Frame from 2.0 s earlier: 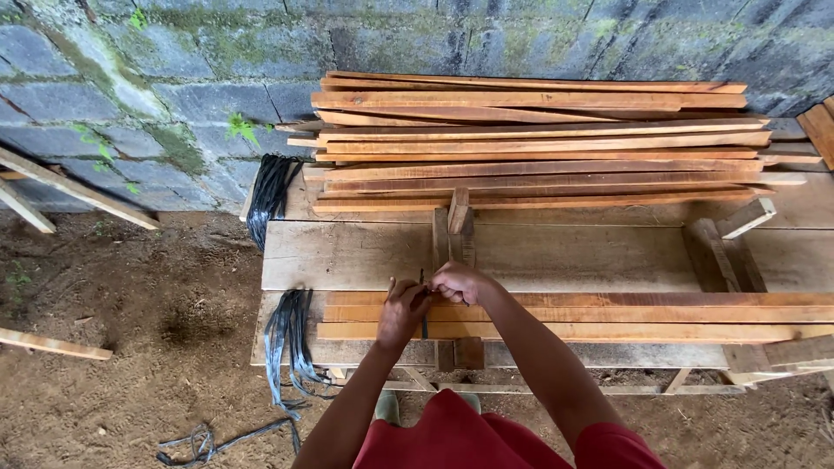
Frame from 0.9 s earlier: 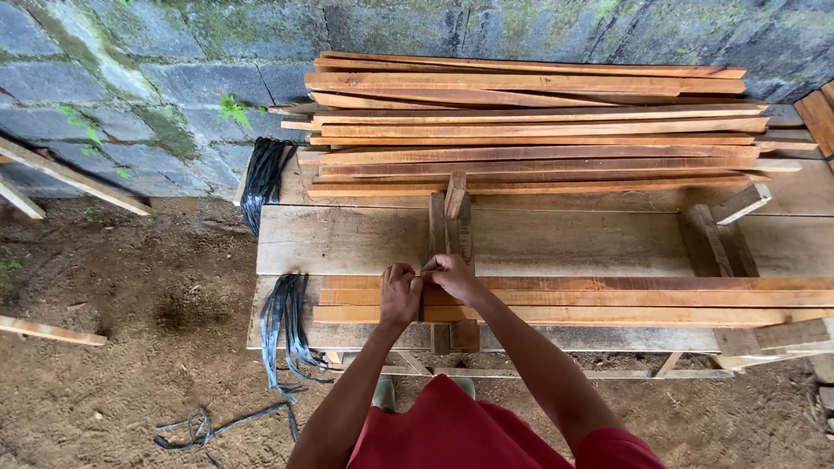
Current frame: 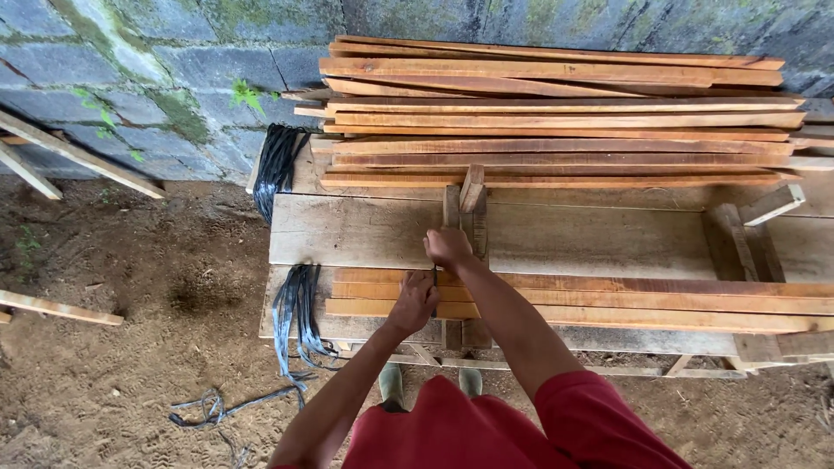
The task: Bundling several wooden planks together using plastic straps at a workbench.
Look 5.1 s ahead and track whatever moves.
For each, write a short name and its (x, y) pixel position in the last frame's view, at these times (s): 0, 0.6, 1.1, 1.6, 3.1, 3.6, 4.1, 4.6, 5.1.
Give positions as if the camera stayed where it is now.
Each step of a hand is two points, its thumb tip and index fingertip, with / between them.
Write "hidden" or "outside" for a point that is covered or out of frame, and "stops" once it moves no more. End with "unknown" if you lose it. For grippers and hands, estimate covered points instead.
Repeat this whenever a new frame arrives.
bundle of wooden planks: (602, 300) (603, 300) (608, 306) (617, 310) (614, 298) stops
black plastic strap: (434, 274) (445, 290) stops
black plastic strap: hidden hidden hidden hidden hidden (309, 318) (305, 320) (447, 282) (500, 267)
left hand: (436, 290)/(433, 297) (404, 267)/(394, 262) (404, 269)/(390, 274) (393, 293)/(380, 266) (324, 285)/(319, 282) (320, 271)/(318, 273) (302, 265)/(310, 257) (451, 277)/(440, 271) (499, 278)/(491, 257)
right hand: (426, 241)/(435, 246) (458, 239)/(469, 240) (487, 251)/(498, 264) (502, 290)/(506, 266) (494, 283)/(507, 261) (494, 285)/(507, 260) (494, 289)/(498, 257) (451, 275)/(438, 269) (506, 290)/(496, 303)

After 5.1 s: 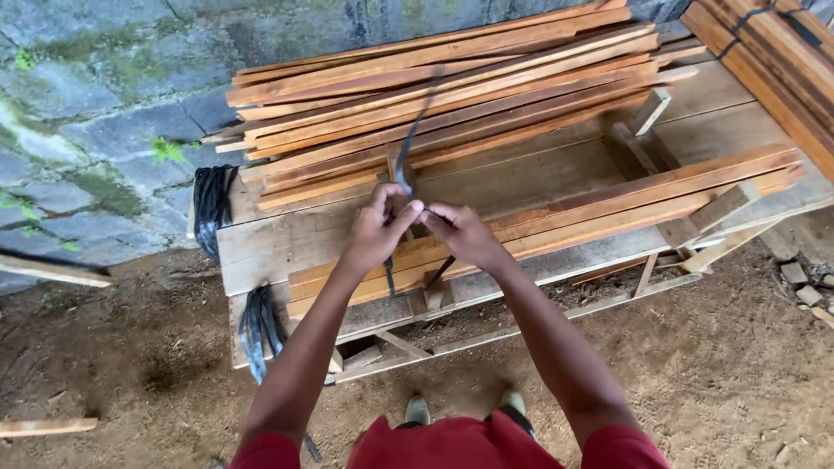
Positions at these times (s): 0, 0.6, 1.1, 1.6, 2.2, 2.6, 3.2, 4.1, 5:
black plastic strap: (414, 198) (574, 169) (597, 159) (591, 151) (611, 175) (623, 177) (604, 188) (611, 185) (637, 222)
left hand: (415, 206)/(406, 194) (552, 177)/(555, 172) (572, 163)/(573, 158) (559, 160)/(562, 156) (605, 240)/(584, 187) (593, 239)/(581, 188) (608, 270)/(622, 251) (627, 234)/(620, 239) (632, 247)/(624, 242)
right hand: (425, 215)/(421, 230) (614, 163)/(610, 158) (638, 158)/(654, 172) (636, 146)/(631, 147) (620, 170)/(622, 175) (623, 172)/(621, 176) (615, 181)/(611, 184) (628, 168)/(624, 174) (665, 202)/(656, 189)

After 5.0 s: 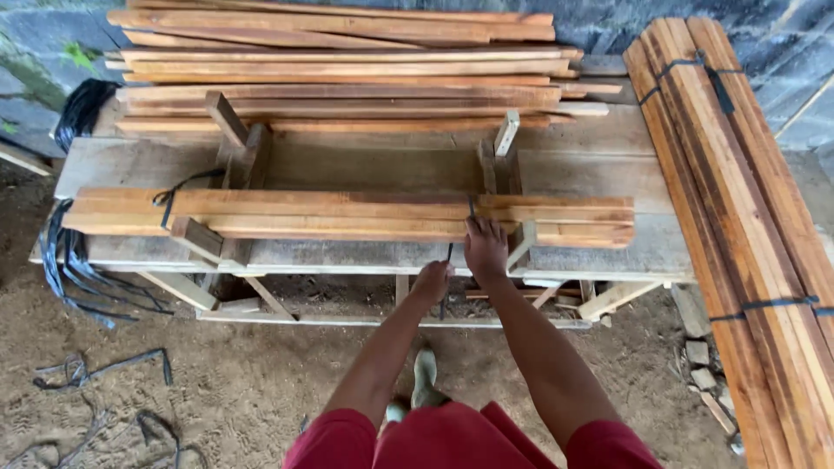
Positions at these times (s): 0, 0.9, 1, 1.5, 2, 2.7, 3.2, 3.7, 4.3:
black plastic strap: (452, 248) (487, 250) (488, 235) (473, 185) (470, 171) (464, 181) (466, 190) (464, 194) (456, 192)
left hand: (449, 273)/(450, 266) (483, 262)/(499, 256) (486, 240)/(499, 229) (475, 177)/(481, 183) (473, 164)/(464, 166) (472, 170)/(472, 171) (465, 184)/(470, 197) (463, 173)/(472, 188) (440, 173)/(447, 181)
right hand: (470, 234)/(466, 218) (478, 203)/(477, 200) (479, 186)/(478, 185) (482, 162)/(478, 158) (483, 154)/(484, 151) (474, 165)/(471, 178) (480, 163)/(477, 174) (475, 188)/(466, 179) (482, 190)/(467, 183)

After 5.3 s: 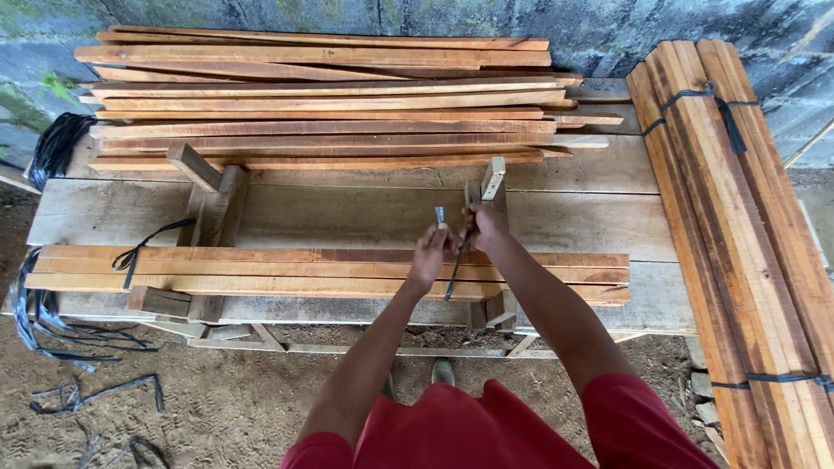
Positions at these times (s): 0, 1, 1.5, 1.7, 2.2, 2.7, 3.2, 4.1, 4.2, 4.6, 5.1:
left hand: (444, 223)/(453, 239) (424, 256)/(427, 278) (426, 265)/(437, 276) (416, 262)/(432, 267) (436, 273)/(452, 258) (463, 236)/(460, 255) (457, 241)/(461, 256) (452, 247)/(455, 267) (452, 243)/(453, 265) (452, 238)/(453, 260) (454, 221)/(466, 243)
right hand: (473, 203)/(463, 210) (442, 214)/(451, 221) (449, 216)/(454, 225) (447, 212)/(451, 223) (453, 217)/(448, 220) (473, 204)/(463, 217) (461, 205)/(458, 215) (446, 211)/(447, 222) (449, 210)/(450, 223) (443, 209)/(450, 219) (448, 224)/(450, 230)

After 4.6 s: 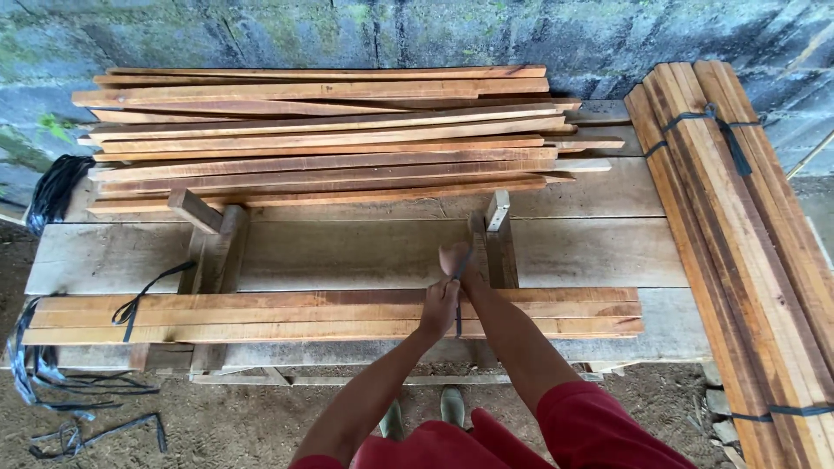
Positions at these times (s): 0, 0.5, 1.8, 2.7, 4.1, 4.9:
left hand: (456, 280)/(457, 303) (457, 266)/(470, 286) (443, 261)/(450, 280) (459, 296)/(462, 286) (464, 288)/(458, 278) (465, 283)/(456, 286)
right hand: (443, 243)/(450, 252) (448, 254)/(451, 259) (465, 304)/(463, 298) (461, 305)/(463, 300) (449, 263)/(454, 277) (462, 295)/(466, 276)

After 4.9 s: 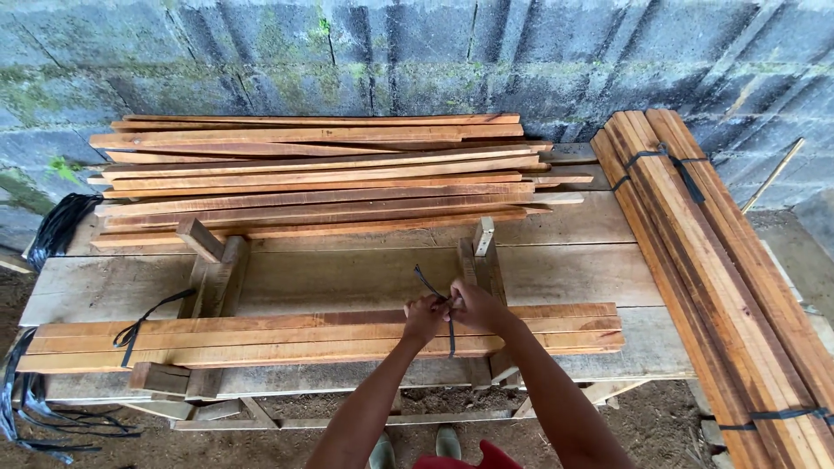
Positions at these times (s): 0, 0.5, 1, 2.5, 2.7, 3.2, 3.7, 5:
left hand: (453, 305)/(445, 308) (453, 304)/(449, 304) (458, 304)/(451, 305) (454, 311)/(447, 303) (449, 308)/(445, 305) (446, 317)/(444, 320) (442, 322)/(445, 326) (348, 315)/(342, 303)
right hand: (450, 315)/(454, 297) (455, 304)/(446, 298) (455, 311)/(456, 305) (448, 303)/(462, 311) (449, 305)/(461, 309) (459, 273)/(465, 266) (448, 267)/(455, 274) (401, 319)/(412, 304)

